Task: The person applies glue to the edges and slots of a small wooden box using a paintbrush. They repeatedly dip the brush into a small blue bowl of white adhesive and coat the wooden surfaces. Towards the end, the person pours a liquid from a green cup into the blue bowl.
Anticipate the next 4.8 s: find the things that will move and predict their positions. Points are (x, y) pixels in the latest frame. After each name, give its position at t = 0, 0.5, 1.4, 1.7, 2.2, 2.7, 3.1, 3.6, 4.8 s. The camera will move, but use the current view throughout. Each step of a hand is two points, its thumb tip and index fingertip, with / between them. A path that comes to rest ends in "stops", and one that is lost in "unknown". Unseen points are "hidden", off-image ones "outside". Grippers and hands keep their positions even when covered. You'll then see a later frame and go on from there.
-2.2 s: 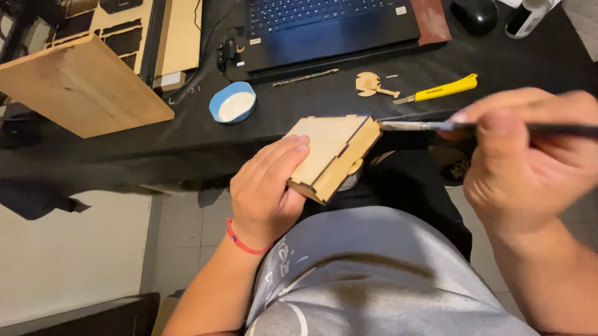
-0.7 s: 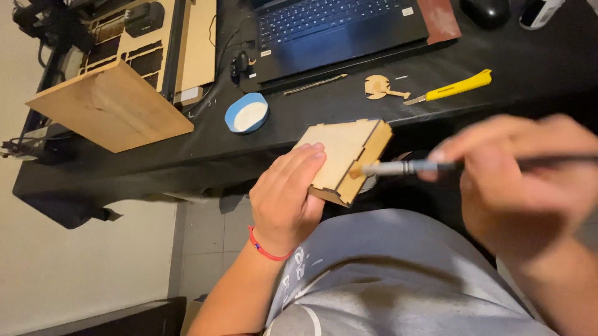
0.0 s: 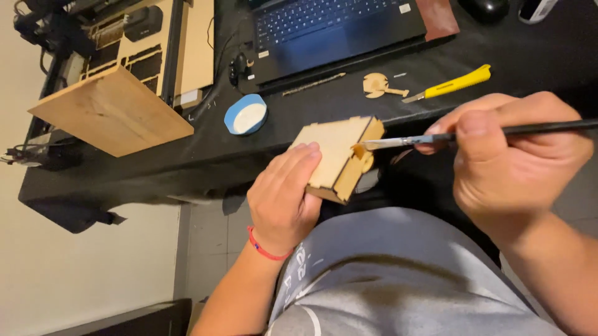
small wooden box: (336, 158) (330, 169) (324, 176) (322, 175) (317, 177) (325, 177) (317, 187) (324, 182) (333, 168)
black-handled paintbrush: (477, 134) (495, 111) (483, 152) (482, 187) (478, 158) (493, 130) (490, 132) (488, 184) (506, 151)
left hand: (301, 168)/(316, 156) (293, 180)/(310, 166) (291, 186)/(302, 174) (282, 190)/(306, 174) (280, 198)/(304, 179) (276, 205)/(301, 173) (308, 192)/(298, 176) (315, 188)/(301, 173) (290, 182)/(313, 168)
right hand: (471, 107)/(463, 136) (483, 86)/(478, 112) (468, 125)/(463, 152) (444, 159)/(447, 185) (451, 132)/(457, 169) (495, 109)/(484, 126) (516, 94)/(480, 132) (480, 181)/(481, 182) (502, 121)/(507, 137)

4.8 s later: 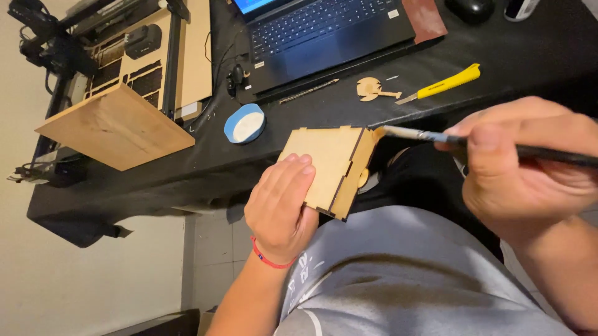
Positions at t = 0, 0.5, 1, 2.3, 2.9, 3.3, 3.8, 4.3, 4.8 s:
small wooden box: (329, 171) (325, 170) (322, 173) (333, 160) (322, 154) (341, 166) (349, 167) (341, 159) (310, 132)
black-handled paintbrush: (491, 146) (465, 179) (455, 239) (553, 223) (540, 160) (495, 157) (436, 162) (414, 138) (459, 82)
left hand: (288, 186)/(309, 172) (283, 185)/(308, 172) (287, 181)/(306, 174) (313, 183)/(318, 159) (309, 158)/(311, 142) (344, 196)/(351, 201) (354, 205)/(356, 200) (330, 180)/(330, 160) (306, 154)/(307, 156)
right hand: (484, 117)/(491, 132) (450, 174)/(459, 192) (445, 244)/(445, 253) (583, 232)/(556, 215) (589, 183)/(567, 168) (488, 174)/(478, 158) (404, 185)/(409, 158) (386, 156)/(395, 145) (444, 101)/(450, 88)

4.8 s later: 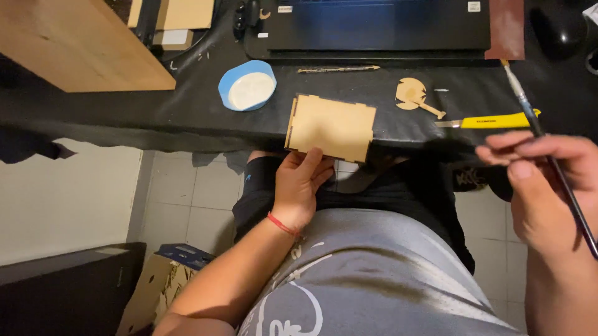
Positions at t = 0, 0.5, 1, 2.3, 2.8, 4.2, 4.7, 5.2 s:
small wooden box: (331, 128) (332, 100) (332, 100) (332, 100) (332, 100) hidden hidden hidden
black-handled paintbrush: (547, 149) (523, 134) (429, 125) hidden outside outside outside outside
small blue bowl: (248, 86) (248, 86) (250, 83) (432, 95) outside outside outside outside
left hand: (317, 149)/(316, 150) (323, 135)/(335, 152) (269, 110)/(214, 47) (425, 129)/(434, 43) (584, 139)/outside outside outside outside
right hand: (516, 164)/(529, 149) (529, 175)/(518, 172) (454, 136)/(436, 128) outside outside outside outside outside

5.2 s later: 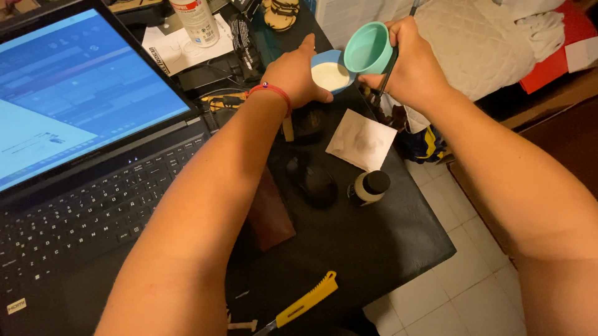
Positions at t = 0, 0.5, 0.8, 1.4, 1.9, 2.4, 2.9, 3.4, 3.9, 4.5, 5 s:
black-handled paintbrush: (392, 61) (386, 65) (382, 66) (456, 71) (459, 86) (391, 70) (384, 67) (380, 65) (413, 52) (380, 90) (508, 167)
small blue bowl: (331, 72) (332, 72) (331, 72) (334, 72) (333, 74) (329, 73) (330, 73) (329, 73) (330, 68) (321, 66) (314, 92)
green plastic cup: (370, 50) (369, 49) (364, 50) (424, 55) (420, 84) (372, 58) (365, 56) (363, 53) (384, 50) (351, 79) (347, 103)
left hand: (329, 100)/(312, 37) (329, 101)/(312, 61) (330, 102)/(312, 61) (331, 98)/(316, 42) (321, 102)/(324, 47) (327, 103)/(313, 35) (327, 101)/(312, 37) (327, 101)/(311, 36) (328, 97)/(309, 31) (322, 96)/(312, 47) (369, 190)/(385, 140)
right hand: (364, 81)/(395, 44) (362, 78)/(387, 41) (361, 79)/(385, 44) (405, 66)/(455, 37) (404, 103)/(458, 80) (362, 85)/(397, 56) (360, 84)/(387, 53) (357, 82)/(387, 48) (372, 52)/(418, 40) (343, 92)/(381, 75) (482, 165)/(500, 158)

